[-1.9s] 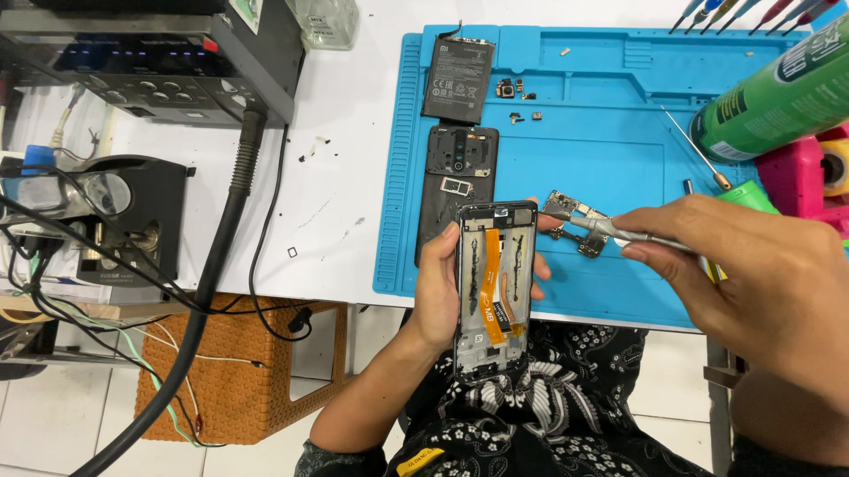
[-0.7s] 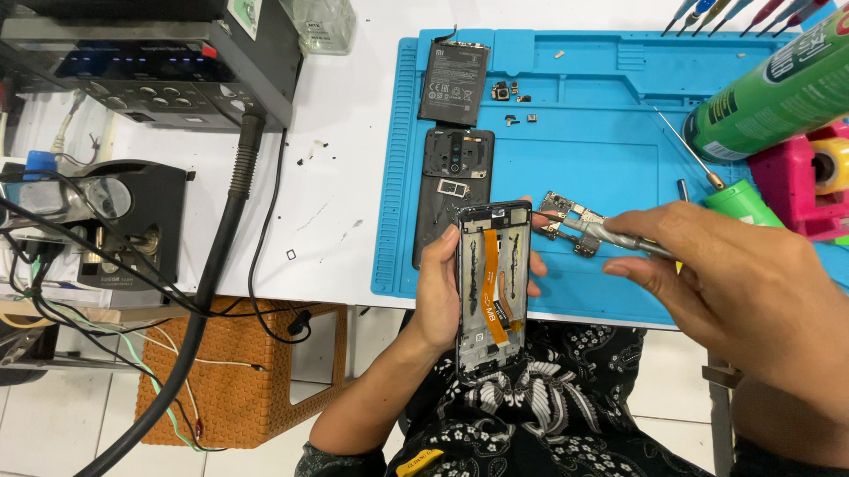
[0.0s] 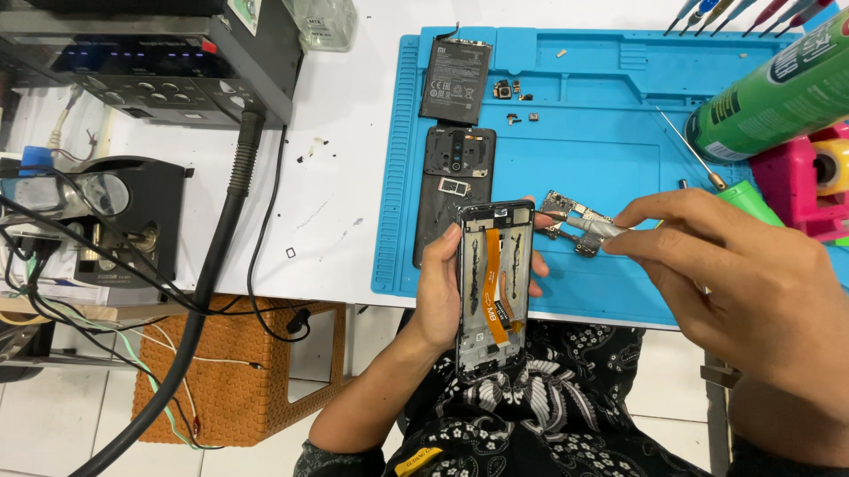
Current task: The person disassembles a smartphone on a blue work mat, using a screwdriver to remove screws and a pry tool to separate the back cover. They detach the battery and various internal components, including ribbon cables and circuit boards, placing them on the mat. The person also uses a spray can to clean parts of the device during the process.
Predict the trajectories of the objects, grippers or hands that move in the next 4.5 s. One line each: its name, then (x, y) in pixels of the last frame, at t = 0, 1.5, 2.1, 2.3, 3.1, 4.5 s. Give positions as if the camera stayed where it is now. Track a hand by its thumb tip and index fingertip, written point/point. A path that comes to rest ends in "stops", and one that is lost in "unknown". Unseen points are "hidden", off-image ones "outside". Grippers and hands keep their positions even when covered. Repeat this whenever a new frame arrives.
opened smartphone frame: (494, 289) (441, 280) (441, 285) (443, 284) (468, 294) (495, 287)
silver precision screwdriver: (608, 232) (542, 223) (539, 229) (541, 227) (576, 242) (598, 236)
orange ribbon cable: (490, 285) (437, 275) (437, 278) (440, 278) (472, 294) (495, 283)
black plastic cover strip: (484, 213) (426, 206) (426, 209) (427, 208) (464, 221) (487, 212)
small speaker module: (521, 215) (460, 206) (460, 210) (461, 209) (494, 220) (520, 211)
left hand: (460, 232)/(535, 213) (401, 225)/(484, 217) (402, 225)/(487, 216) (402, 225)/(484, 217) (439, 237)/(522, 231) (464, 229)/(547, 229)
right hand: (644, 253)/(611, 253) (544, 245)/(544, 230) (554, 247)/(549, 243) (554, 246)/(553, 241) (595, 263)/(587, 247) (620, 271)/(611, 234)

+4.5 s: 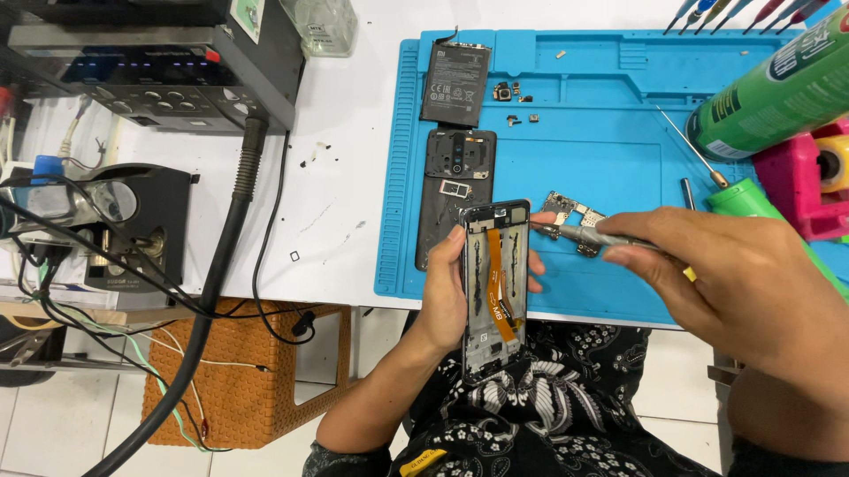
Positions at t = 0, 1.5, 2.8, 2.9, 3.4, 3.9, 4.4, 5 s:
opened smartphone frame: (495, 289) (492, 289) (472, 291) (476, 291) (492, 291) (514, 296) stops
silver precision screwdriver: (597, 237) (606, 235) (528, 250) (533, 249) (567, 250) (584, 249) (569, 246) (585, 250)
orange ribbon cable: (495, 285) (491, 284) (476, 292) (475, 290) (499, 291) (518, 293) (512, 290) (511, 290)
black plastic cover strip: (486, 215) (481, 213) (464, 215) (469, 215) (490, 215) (515, 219) stops
small speaker module: (519, 213) (512, 211) (496, 215) (499, 215) (521, 216) (543, 224) stops
left hand: (463, 232)/(547, 231) (453, 234)/(536, 235) (440, 232)/(509, 210) (444, 232)/(513, 211) (465, 233)/(535, 212) (495, 234)/(550, 205) (489, 243)/(548, 204) (487, 243)/(547, 211)
right hand: (619, 272)/(610, 235) (629, 257)/(610, 246) (555, 267)/(555, 269) (561, 267)/(563, 269) (592, 270)/(597, 263) (615, 272)/(595, 266) (605, 274)/(581, 260) (615, 279)/(588, 245)

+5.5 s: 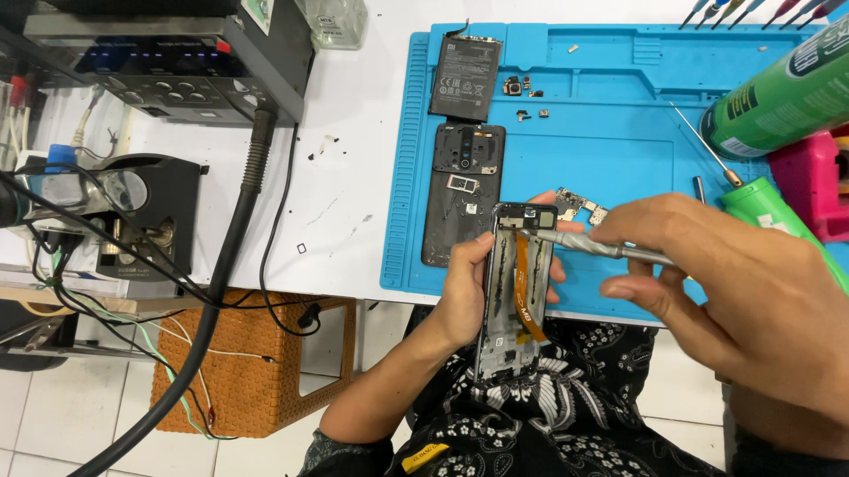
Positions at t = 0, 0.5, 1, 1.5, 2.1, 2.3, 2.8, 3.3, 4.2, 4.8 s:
opened smartphone frame: (516, 291) (516, 291) (489, 290) (451, 283) (521, 284) (534, 279) (537, 286) (537, 289) (538, 292) (544, 298)
silver precision screwdriver: (600, 246) (585, 244) (599, 204) (546, 214) (665, 165) (652, 175) (644, 160) stops
orange ribbon cable: (520, 286) (517, 287) (484, 278) (449, 275) (513, 274) (524, 271) (536, 278) (530, 278) (534, 283) (539, 297)
black plastic cover strip: (519, 212) (518, 213) (470, 207) (434, 205) (513, 201) (531, 197) (542, 206) (539, 206) (551, 205) (558, 134)
small speaker module: (547, 219) (546, 218) (504, 208) (467, 207) (551, 206) (569, 204) hidden hidden hidden (601, 251)
left hand: (494, 239)/(553, 202) (494, 239)/(553, 201) (449, 238)/(506, 194) (412, 228)/(497, 213) (486, 222)/(574, 220) (500, 217)/(591, 213) (512, 224)/(558, 237) (518, 226)/(558, 252) (521, 229)/(589, 254) (539, 246)/(615, 268)
right hand: (618, 287)/(595, 249) (632, 265)/(596, 253) (624, 223)/(611, 215) (576, 233)/(564, 219) (679, 188)/(679, 178) (663, 206)/(668, 200) (567, 225)/(575, 221) (551, 232)/(566, 233) (581, 205)/(563, 199) (586, 132)/(565, 129)

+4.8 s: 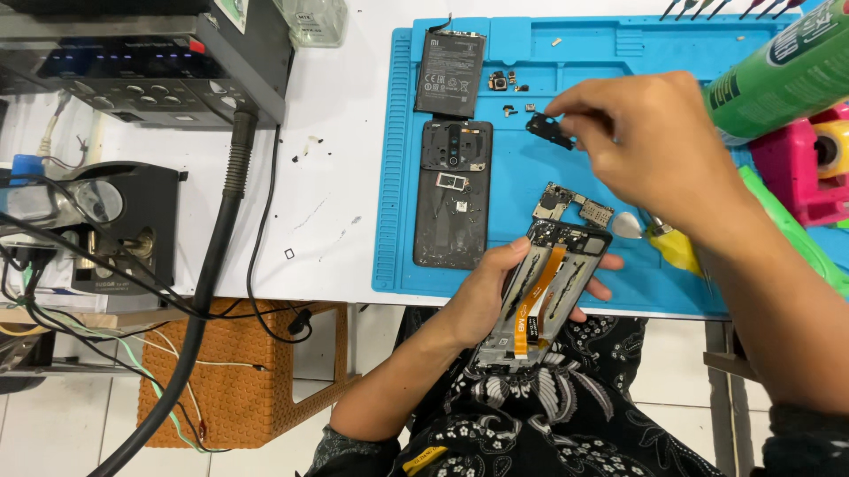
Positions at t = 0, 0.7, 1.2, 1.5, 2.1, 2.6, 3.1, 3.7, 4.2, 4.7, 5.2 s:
opened smartphone frame: (540, 294) (534, 295) (533, 291) (533, 289) (546, 290) (539, 287) (541, 287) (536, 283) (516, 286) stops
orange ribbon cable: (535, 294) (522, 285) (524, 280) (532, 280) hidden hidden hidden (564, 240) (582, 116) (551, 128) (554, 123)
black plastic cover strip: (548, 130) (514, 143) stops
small speaker module: (594, 245) (578, 232) (571, 224) (572, 220) (574, 210) (569, 207) (569, 207) (543, 209) (524, 210) (519, 210) (508, 207)
left hand: (533, 243)/(609, 261) (513, 233)/(597, 239) (501, 232)/(584, 233) (499, 240)/(556, 235) (529, 266)/(564, 202) (521, 258)/(559, 199) (522, 255)/(561, 199) (495, 229)/(553, 203) (467, 253)/(529, 205) (460, 250)/(520, 204) (453, 254)/(519, 207)
right hand: (575, 127)/(554, 124) (597, 141)/(592, 142) (602, 219)/(597, 218) (559, 235)/(553, 244) (561, 238)/(567, 264) (556, 233)/(560, 256) (565, 234)/(565, 249) (581, 209)/(570, 215) (604, 87)/(607, 100) (579, 83)/(586, 96) (544, 99)/(573, 129)

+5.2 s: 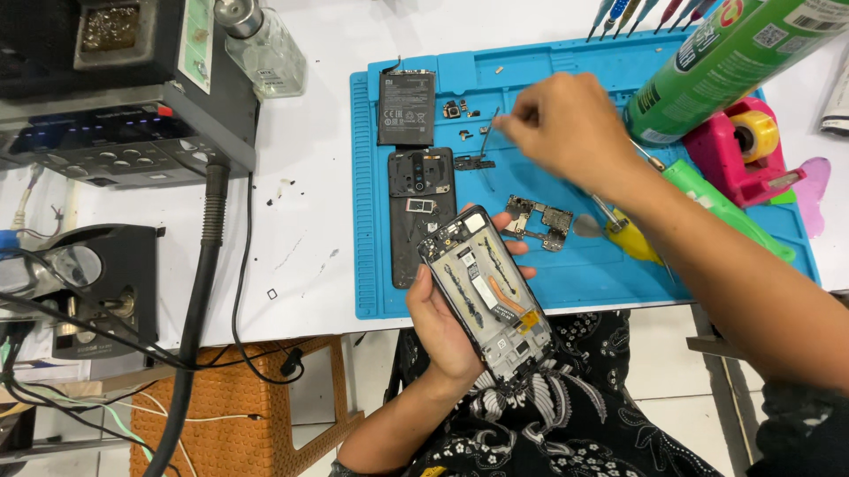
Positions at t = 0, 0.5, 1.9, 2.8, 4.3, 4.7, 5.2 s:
opened smartphone frame: (486, 294) (486, 294) (521, 286) (522, 295) (517, 288) (515, 290) (453, 284)
small speaker module: (474, 223) (478, 223) hidden hidden (576, 204) (581, 199) (562, 168)
left hand: (429, 272)/(485, 221) (431, 273)/(482, 218) (480, 246)/(533, 235) (493, 259)/(527, 252) (478, 242)/(548, 223) (472, 241)/(547, 222) (386, 264)/(454, 210)
right hand: (496, 121)/(526, 145) (507, 138)/(528, 162) (548, 221)/(547, 214) (533, 225)/(538, 231) (583, 210)/(573, 197) (594, 203)/(583, 194) (572, 171)/(570, 163)

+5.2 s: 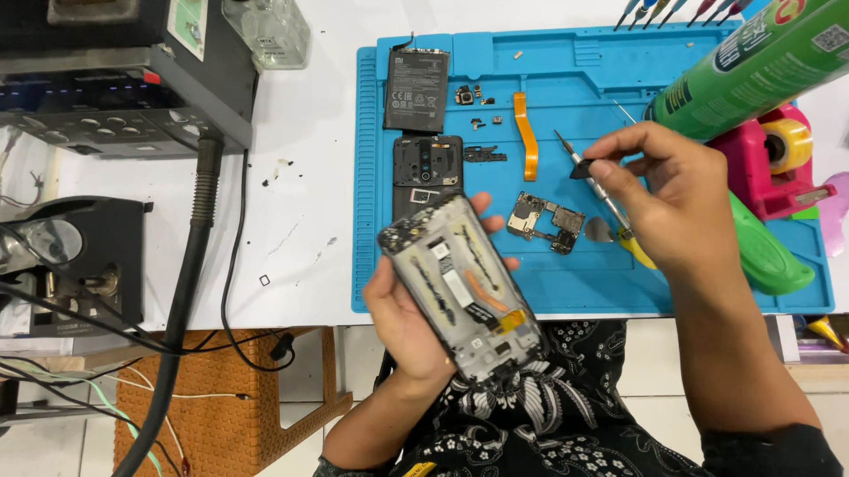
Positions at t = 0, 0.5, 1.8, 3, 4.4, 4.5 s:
opened smartphone frame: (460, 289) (351, 292) (549, 291) (542, 309) stops
small speaker module: (582, 170) (486, 174) (489, 185) stops
left hand: (389, 264)/(465, 208) (261, 295)/(328, 217) (505, 241)/(549, 243) (531, 251)/(545, 264) (535, 250)/(565, 265) (534, 250)/(560, 262)
right hand: (594, 174)/(592, 165) (502, 185)/(497, 182) (584, 227)/(586, 224) (568, 227)/(557, 228) (565, 239)/(567, 247) (561, 241)/(563, 245)

